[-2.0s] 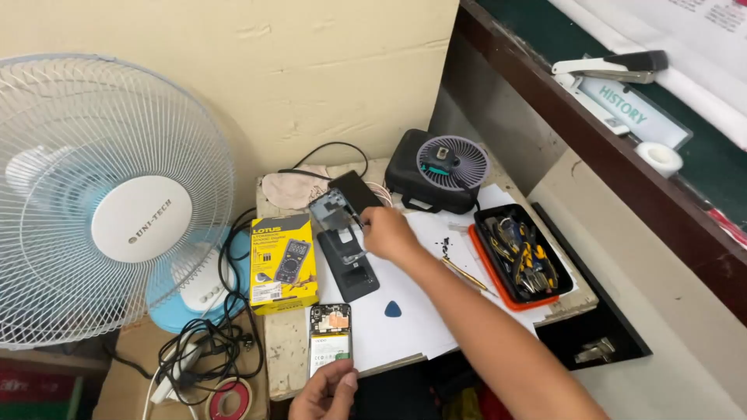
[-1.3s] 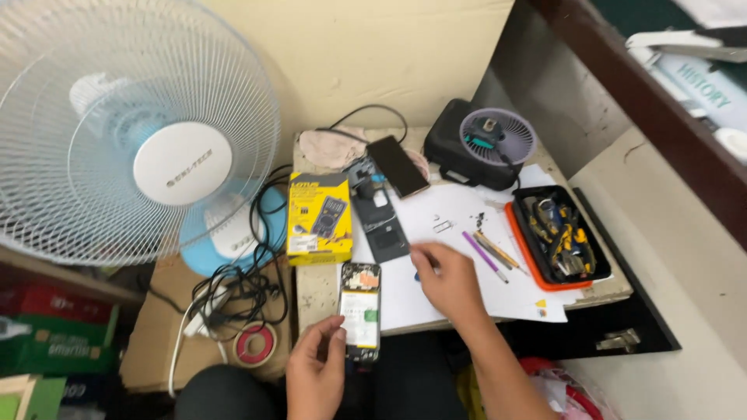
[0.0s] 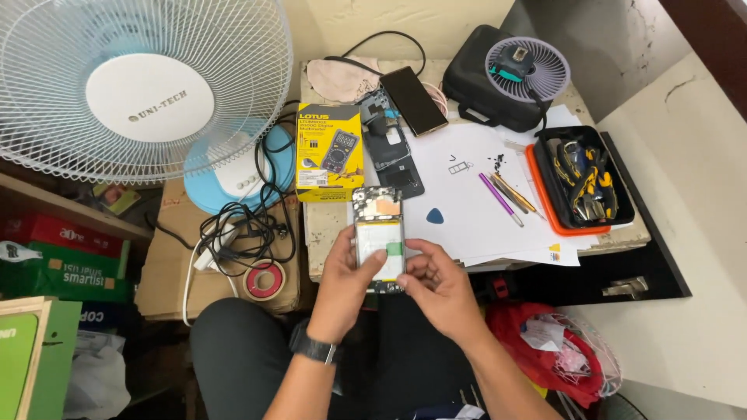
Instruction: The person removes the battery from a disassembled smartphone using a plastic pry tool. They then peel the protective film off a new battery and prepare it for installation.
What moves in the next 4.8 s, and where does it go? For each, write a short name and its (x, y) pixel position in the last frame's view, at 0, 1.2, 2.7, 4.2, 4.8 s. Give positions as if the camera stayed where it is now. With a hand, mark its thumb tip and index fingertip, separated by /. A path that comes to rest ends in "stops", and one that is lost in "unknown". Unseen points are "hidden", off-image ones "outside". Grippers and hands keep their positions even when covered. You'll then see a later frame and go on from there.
opened smartphone with exposed battery: (379, 239) (405, 232) (392, 221) stops
left hand: (384, 250)/(370, 224) (408, 246)/(402, 213) (389, 248)/(379, 200) (385, 225)/(387, 213) (385, 219)/(391, 210)
right hand: (399, 280)/(407, 242) (419, 225)/(423, 218) (395, 245)/(410, 216) (397, 220)/(399, 224) (399, 218)/(399, 224)

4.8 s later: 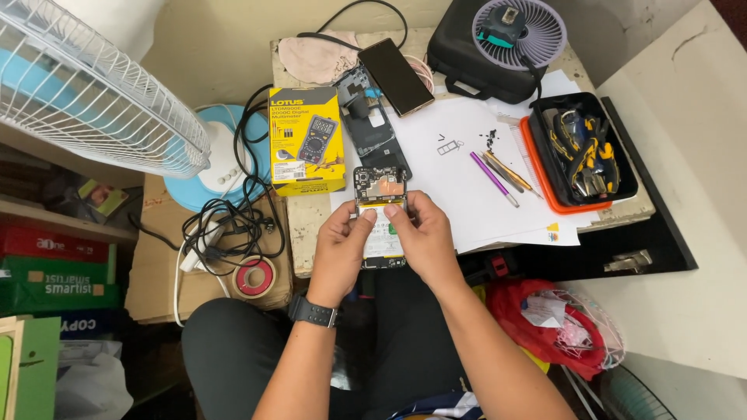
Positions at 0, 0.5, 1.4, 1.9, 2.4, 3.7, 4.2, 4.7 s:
right hand: (387, 207)/(388, 214) (402, 206)/(407, 201) (392, 206)/(395, 198) (404, 211)/(397, 205) (401, 212)/(400, 202) (412, 202)/(401, 199) (413, 203)/(398, 198) (418, 209)/(399, 203)

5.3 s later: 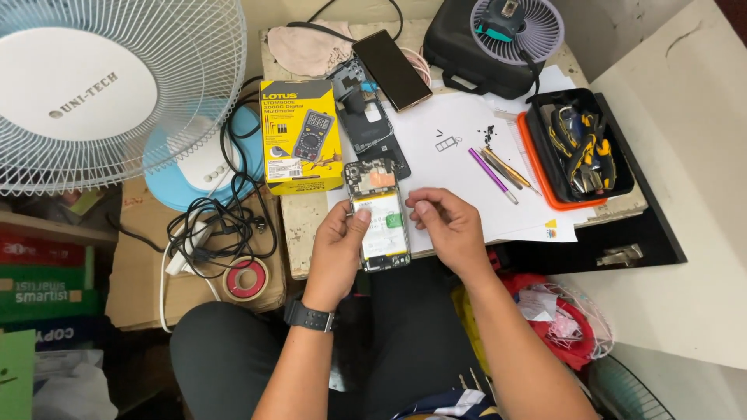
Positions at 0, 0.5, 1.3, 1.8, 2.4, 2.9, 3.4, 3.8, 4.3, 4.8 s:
left hand: (366, 208)/(374, 200) (381, 231)/(372, 196) stops
right hand: (421, 204)/(410, 197) (399, 223)/(399, 216) (403, 221)/(400, 223) (401, 223)/(401, 228) (402, 218)/(398, 220) (402, 228)/(401, 231) (406, 221)/(395, 219) (401, 224)/(397, 227) (410, 224)/(403, 226) (406, 222)/(405, 226)

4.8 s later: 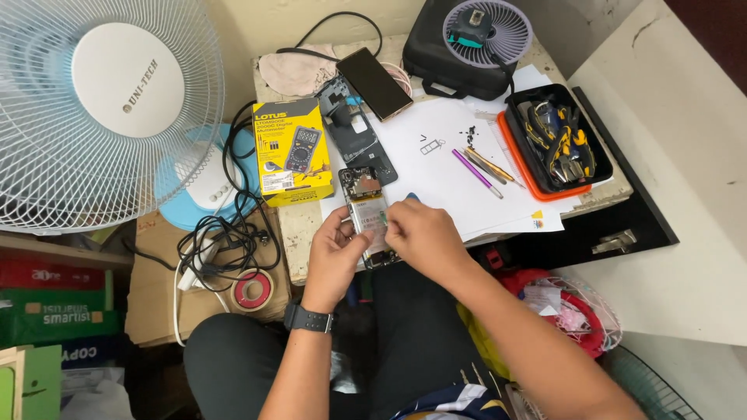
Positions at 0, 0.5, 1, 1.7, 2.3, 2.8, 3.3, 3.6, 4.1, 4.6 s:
opened smartphone with exposed battery: (369, 217) (356, 228) (347, 274) (354, 277) (358, 276) (359, 278) (349, 278) (348, 286) (349, 291) (340, 284)
left hand: (372, 233)/(366, 203) (374, 239)/(370, 221) (351, 280)/(356, 251) (351, 278)/(357, 255) (362, 280)/(370, 257) (359, 279)/(366, 262) (366, 271)/(364, 263) (365, 272)/(351, 256) (356, 272)/(344, 258) (352, 263)/(334, 246)
right hand: (395, 223)/(394, 227) (389, 239)/(382, 238) (377, 264)/(377, 261) (393, 263)/(389, 266) (379, 264)/(379, 267) (392, 267)/(390, 266) (381, 274)/(376, 273) (385, 281)/(376, 273) (380, 284)/(380, 280) (381, 269)/(381, 276)

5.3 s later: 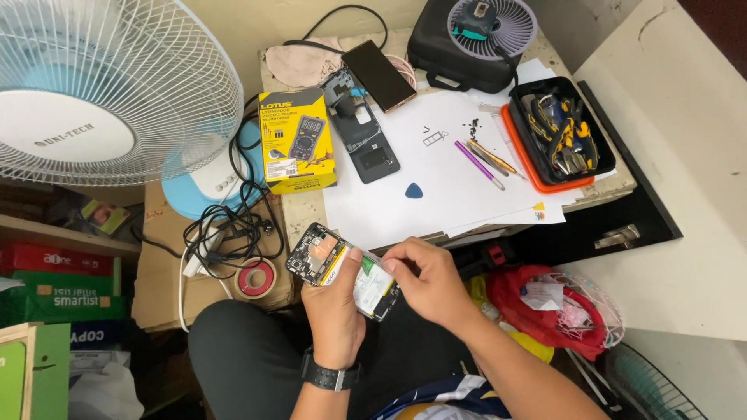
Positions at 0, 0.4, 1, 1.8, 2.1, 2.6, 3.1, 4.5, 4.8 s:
opened smartphone with exposed battery: (345, 273) (342, 277) (379, 343) (347, 373) (347, 378) (346, 381) (354, 389) stops
left hand: (357, 252)/(340, 236) (360, 258)/(344, 248) (269, 309)/(372, 300) (331, 374)/(369, 341) (328, 391)/(363, 349) (314, 380)/(352, 352) (326, 384)/(383, 368) (329, 373)/(382, 359) (328, 373)/(377, 352)
right hand: (388, 262)/(383, 265) (375, 274)/(371, 267) (390, 303)/(379, 311) (358, 389)/(360, 368) (342, 400)/(361, 395) (362, 372)/(359, 379) (372, 349)/(356, 328) (363, 334)/(364, 329) (364, 336)/(362, 325)

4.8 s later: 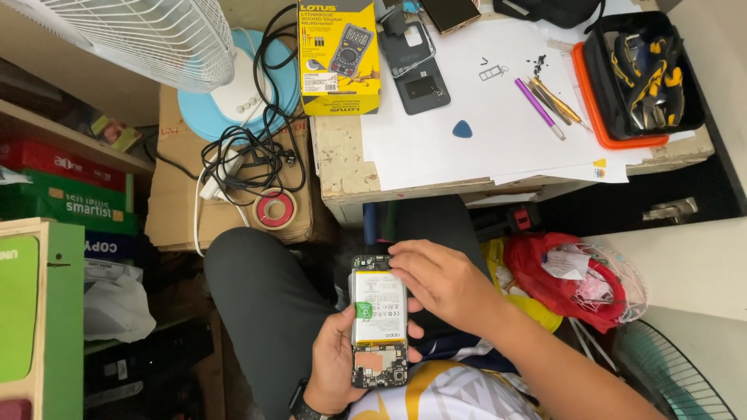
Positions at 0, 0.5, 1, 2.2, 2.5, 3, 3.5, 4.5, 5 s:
opened smartphone with exposed battery: (379, 321) (382, 321) (385, 322) (372, 309) (375, 309) (377, 308) (380, 313) (379, 336) (379, 338)
left hand: (351, 308)/(402, 294) (358, 306)/(412, 307) (363, 306)/(414, 300) (352, 294)/(384, 286) (351, 297)/(380, 288) (362, 311)/(383, 278) (367, 317)/(384, 282) (399, 374)/(401, 283) (386, 356)/(388, 355)
right hand: (398, 273)/(396, 262) (396, 271)/(401, 269) (404, 268)/(405, 249) (373, 331)/(369, 326) (391, 312)/(378, 308) (373, 318)/(381, 305) (378, 317)/(396, 324) (376, 353)/(392, 361) (379, 357)/(398, 350)

